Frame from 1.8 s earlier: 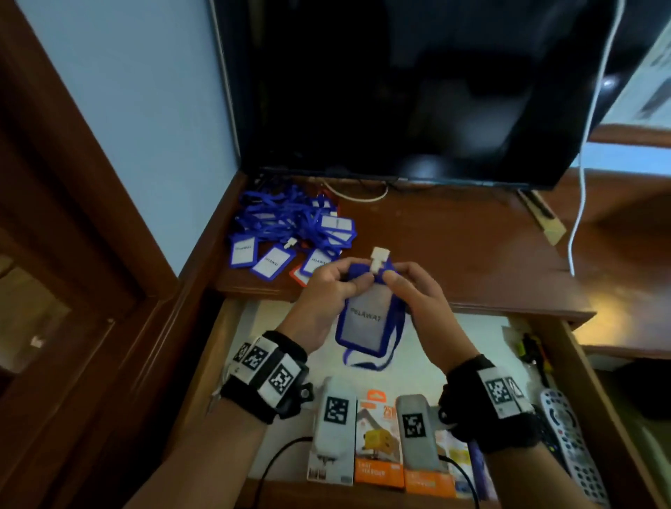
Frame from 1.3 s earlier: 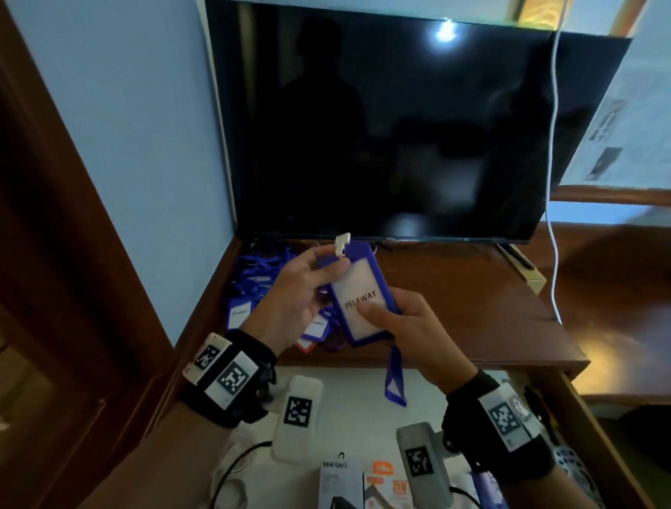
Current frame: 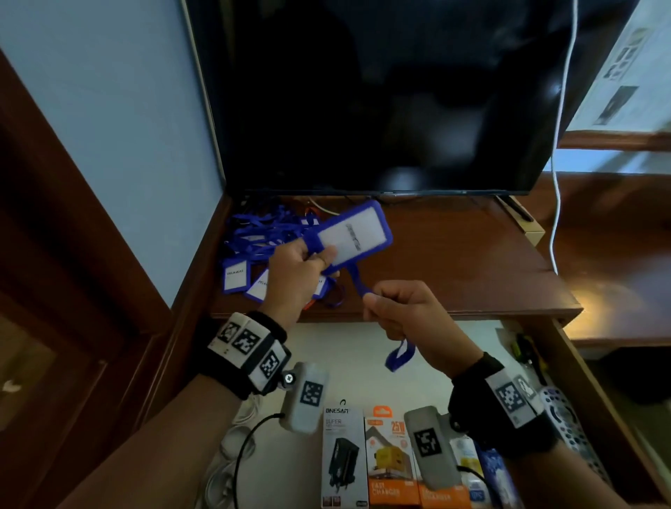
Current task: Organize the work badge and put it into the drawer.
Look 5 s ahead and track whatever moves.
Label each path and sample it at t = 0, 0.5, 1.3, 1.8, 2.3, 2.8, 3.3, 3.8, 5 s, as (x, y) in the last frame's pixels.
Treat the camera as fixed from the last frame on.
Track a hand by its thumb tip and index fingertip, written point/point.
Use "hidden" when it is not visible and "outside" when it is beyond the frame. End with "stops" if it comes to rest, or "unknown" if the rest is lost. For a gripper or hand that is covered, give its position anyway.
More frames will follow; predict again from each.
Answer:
blue PELAWAT badge with lanyard: (352, 236) (376, 338) (350, 279) (312, 229) (341, 306) (369, 357) (376, 327) (358, 295) (275, 448)
left hand: (332, 247)/(334, 246) (348, 327)/(355, 325) (321, 287)/(332, 279) (290, 253)/(300, 248) (328, 306)/(327, 305) (345, 349)/(348, 346) (341, 323)/(352, 314) (331, 311)/(344, 300) (266, 415)/(259, 417)
right hand: (368, 296)/(370, 318) (389, 284)/(375, 292) (351, 324)/(346, 314) (351, 321)/(364, 328) (354, 291)/(362, 313) (372, 287)/(366, 308) (372, 323)/(369, 321) (362, 325)/(361, 324) (255, 307)/(263, 280)

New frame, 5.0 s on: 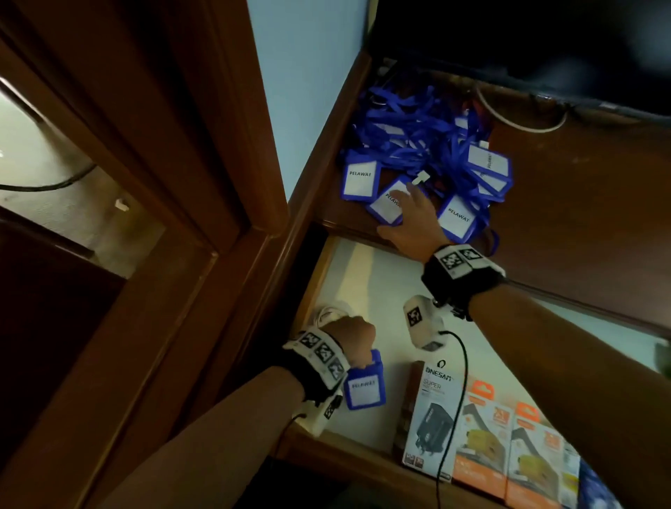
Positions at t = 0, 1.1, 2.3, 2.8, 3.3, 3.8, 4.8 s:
blue PELAWAT badge with lanyard: (364, 384) (379, 418) hidden hidden outside stops
blue PELAWAT badge with lanyard: (392, 202) (469, 215) outside outside outside outside (585, 414)
left hand: (364, 353)/(356, 352) (399, 371)/(396, 348) outside/(622, 402) (613, 437)/(622, 409) (635, 502)/outside (595, 438)/(591, 387) (582, 369)/(581, 306)
right hand: (379, 230)/(394, 195) (479, 233)/(472, 215) outside outside/(657, 466) outside/(642, 481) (595, 480)/(588, 439) (547, 348)/(532, 334)

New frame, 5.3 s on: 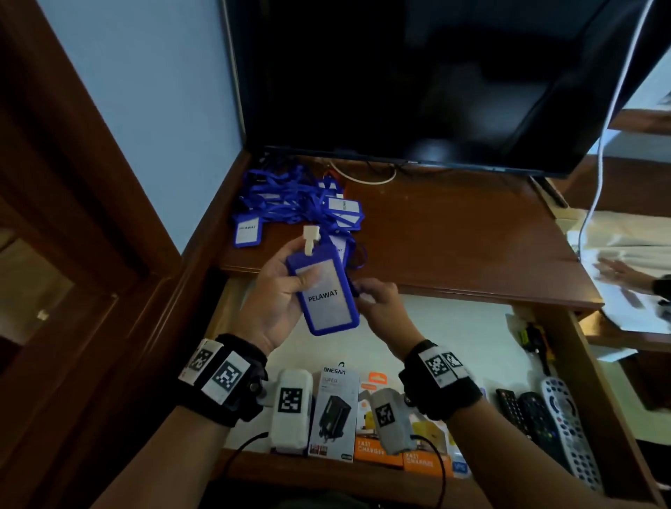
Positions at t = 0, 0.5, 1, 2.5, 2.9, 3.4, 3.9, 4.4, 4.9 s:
blue PELAWAT badge with lanyard: (323, 291) (355, 275) (385, 303) (361, 273) (366, 298) (367, 316) (371, 338) (366, 368) (382, 407)
left hand: (320, 270)/(318, 241) (343, 254)/(337, 234) (350, 292)/(349, 259) (333, 285)/(342, 276) (340, 310)/(346, 293) (338, 326)/(346, 311) (340, 341)/(339, 334) (349, 374)/(347, 369) (365, 421)/(366, 419)
right hand: (343, 297)/(340, 296) (376, 282)/(373, 301) (409, 302)/(398, 308) (433, 307)/(439, 332) (431, 305)/(438, 331) (427, 312)/(439, 335) (398, 331)/(420, 352) (399, 351)/(411, 376) (406, 377)/(427, 397)

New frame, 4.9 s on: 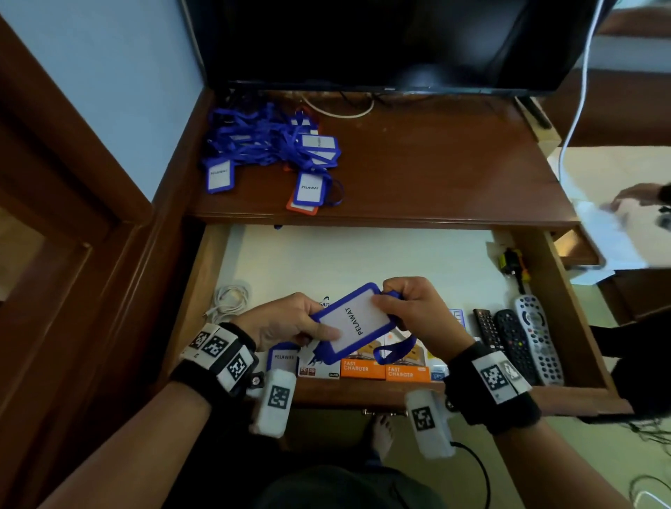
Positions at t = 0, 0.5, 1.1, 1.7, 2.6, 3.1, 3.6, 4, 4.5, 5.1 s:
blue PELAWAT badge with lanyard: (355, 322) (327, 257) (311, 200) (349, 262) (352, 251) (334, 222) (306, 212) (340, 279) (359, 379) (373, 373)
left hand: (340, 335)/(342, 335) (317, 274)/(321, 275) (308, 223)/(309, 220) (344, 283)/(333, 283) (341, 268)/(344, 261) (323, 240)/(331, 238) (303, 227)/(303, 226) (333, 285)/(325, 284) (336, 358)/(341, 354) (343, 320)/(357, 323)
right hand: (378, 295)/(395, 308) (389, 281)/(399, 304) (380, 273)/(383, 293) (363, 246)/(356, 265) (360, 287)/(352, 283) (359, 269)/(359, 288) (359, 271)/(360, 298) (357, 274)/(354, 300) (355, 300)/(360, 330) (360, 315)/(354, 327)

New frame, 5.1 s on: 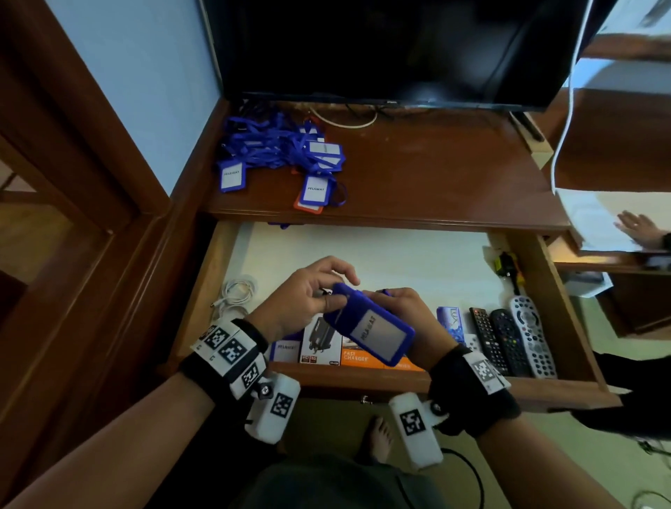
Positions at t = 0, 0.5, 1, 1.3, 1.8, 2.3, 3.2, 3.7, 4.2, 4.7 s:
blue PELAWAT badge with lanyard: (370, 326) (343, 276) (254, 314) (243, 327) (246, 326) (254, 294) stops
blue PELAWAT badge with lanyard: (316, 190) (316, 190) (316, 190) (316, 190) (315, 189) (324, 198) (331, 186) (388, 176) (544, 121) (449, 228)
red PAS PELAWAT badge: (307, 206) (307, 206) (307, 206) (307, 206) (307, 206) (307, 206) (320, 188) (304, 183) (286, 183) (291, 182)
left hand: (345, 297)/(357, 298) (317, 272)/(332, 267) (257, 305)/(250, 313) (254, 312)/(250, 320) (264, 316)/(271, 307) (284, 272)/(287, 272) (324, 194)/(330, 172) (290, 186)/(297, 185) (292, 195)/(286, 199) (400, 203)/(409, 227)
right hand: (360, 294)/(355, 307) (345, 284)/(344, 291) (351, 252)/(345, 258) (312, 233)/(315, 216) (315, 227)/(311, 196) (338, 220)/(333, 216) (339, 197)/(341, 195) (396, 172)/(398, 174) (549, 129)/(546, 120) (461, 236)/(461, 221)

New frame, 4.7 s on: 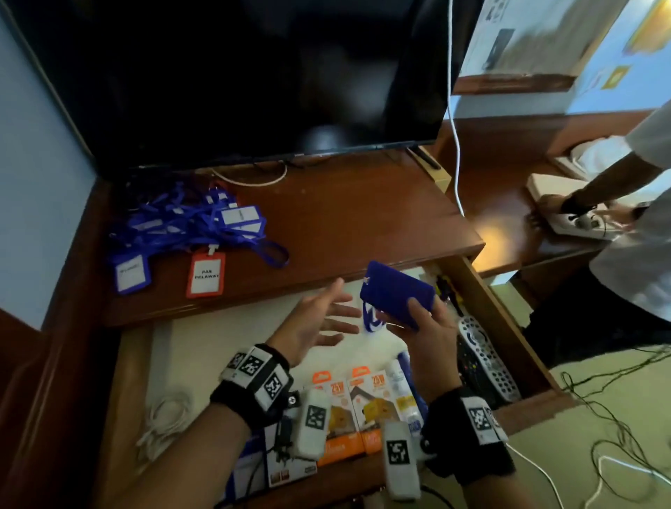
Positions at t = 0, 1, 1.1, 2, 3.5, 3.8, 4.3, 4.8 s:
blue PELAWAT badge with lanyard: (397, 294) (335, 358) (330, 353) (325, 336) (324, 345) (348, 376) (342, 335) (286, 300)
left hand: (341, 278)/(356, 299) (346, 336)/(349, 315) (338, 331)/(340, 306) (299, 334)/(287, 295) (310, 350)/(304, 340) (320, 375)/(325, 363) (316, 348)/(319, 330) (264, 324)/(266, 310)
right hand: (412, 301)/(407, 285) (347, 307)/(337, 297) (345, 302)/(336, 310) (342, 345)/(343, 352) (337, 305)/(325, 319) (348, 311)/(333, 314) (336, 353)/(334, 348) (316, 369)/(317, 367)

